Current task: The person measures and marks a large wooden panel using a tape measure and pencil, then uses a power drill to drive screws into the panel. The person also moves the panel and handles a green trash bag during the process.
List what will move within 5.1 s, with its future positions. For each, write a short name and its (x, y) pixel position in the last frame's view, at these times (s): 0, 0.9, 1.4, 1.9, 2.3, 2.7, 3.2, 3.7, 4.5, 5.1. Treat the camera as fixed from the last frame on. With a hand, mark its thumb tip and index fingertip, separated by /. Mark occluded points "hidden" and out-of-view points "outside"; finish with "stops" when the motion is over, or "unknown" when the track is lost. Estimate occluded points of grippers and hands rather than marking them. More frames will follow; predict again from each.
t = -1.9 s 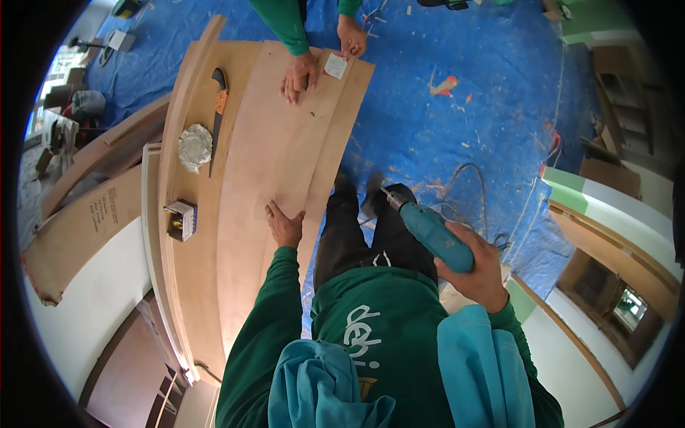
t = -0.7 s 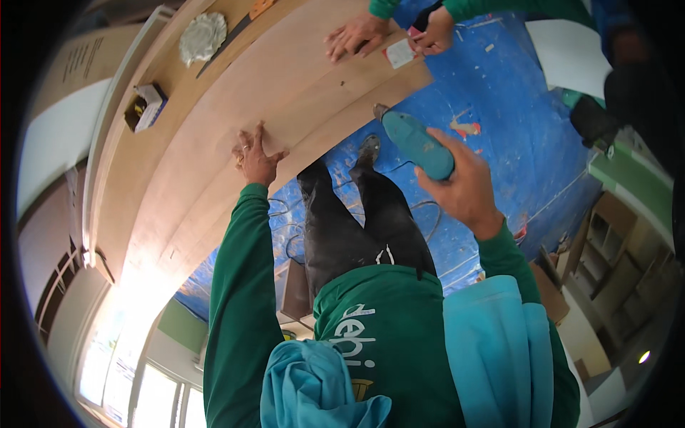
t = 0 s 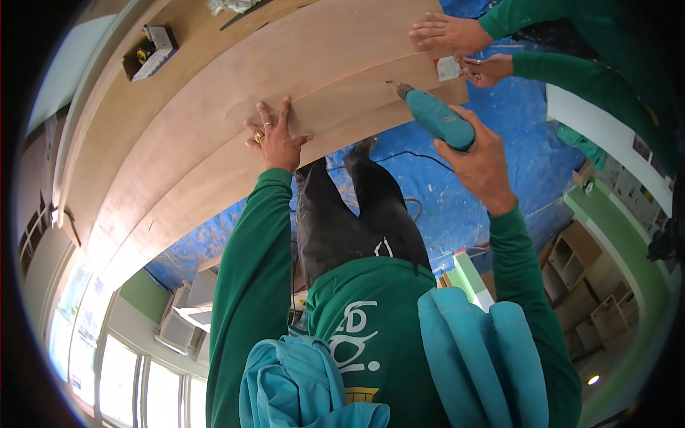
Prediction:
teal corded power drill: (437, 117) (426, 98) (427, 97) (425, 97) (420, 100) (423, 98) (423, 96) (420, 96) (440, 218) (411, 208)
right hand: (441, 143)/(451, 111) (433, 122)/(442, 96) (434, 121)/(442, 94) (431, 121)/(438, 92) (429, 122)/(433, 92) (431, 119)/(435, 91) (432, 117)/(435, 89) (430, 118)/(433, 87) (443, 241)/(455, 216) (420, 233)/(428, 203)

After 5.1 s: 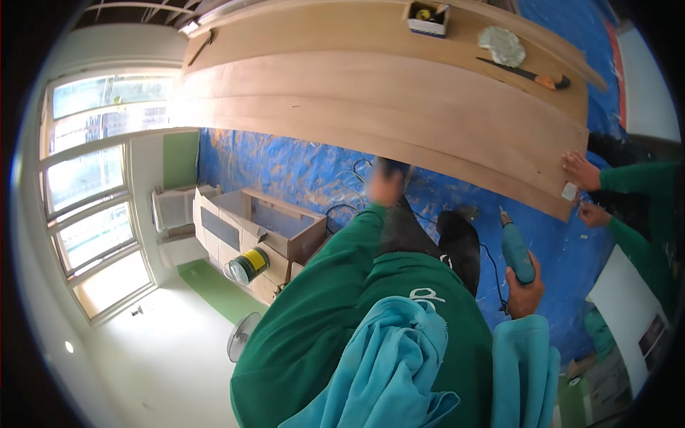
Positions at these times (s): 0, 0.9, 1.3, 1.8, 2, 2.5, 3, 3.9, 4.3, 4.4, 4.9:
teal corded power drill: (516, 249) (340, 154) (298, 131) (284, 119) (286, 116) stops
small dark screw: (295, 106) (295, 106) (300, 110) (311, 115) (310, 112) (310, 113) (291, 102) stops
left hand: (397, 174)/(380, 168) (305, 139)/(293, 141) (307, 114)/(312, 114) (319, 114)/(325, 116) (319, 114)/(325, 117) (320, 116)/(326, 118) (283, 115)/(274, 95) (278, 122)/(272, 97) unknown
right hand: (511, 270)/(528, 253) (344, 174)/(353, 145) (296, 146)/(310, 122) (278, 132)/(294, 113) (279, 129)/(295, 112) (278, 129)/(291, 109) (274, 124)/(291, 107) (272, 118)/(288, 104) (274, 120)/(289, 105) (275, 121)/(291, 106) (278, 125)/(292, 106)

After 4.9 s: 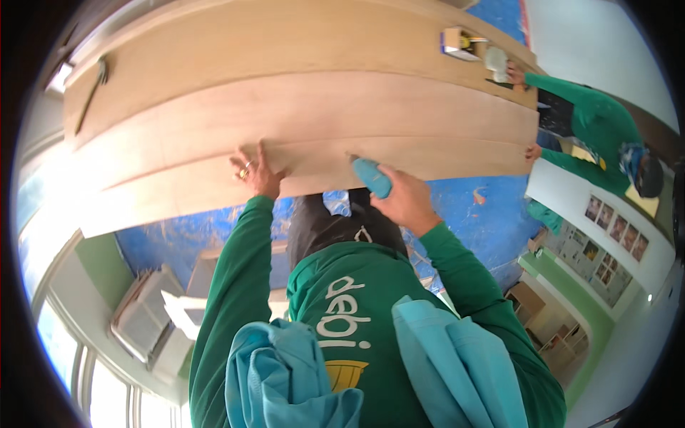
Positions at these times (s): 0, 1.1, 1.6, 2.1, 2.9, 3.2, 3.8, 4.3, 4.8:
teal corded power drill: (370, 175) (374, 174) (374, 174) (373, 173) (404, 202) (418, 205) (395, 323) (383, 351) (382, 303)
left hand: (288, 171)/(262, 139) (286, 158)/(237, 144) unknown
right hand: (376, 196)/(385, 167) (380, 192)/(386, 169) (379, 192)/(385, 167) (379, 191)/(383, 165) (407, 222)/(415, 194) (417, 230)/(430, 207) (387, 329)/(390, 327) (380, 358)/(379, 349) (382, 312)/(382, 305)

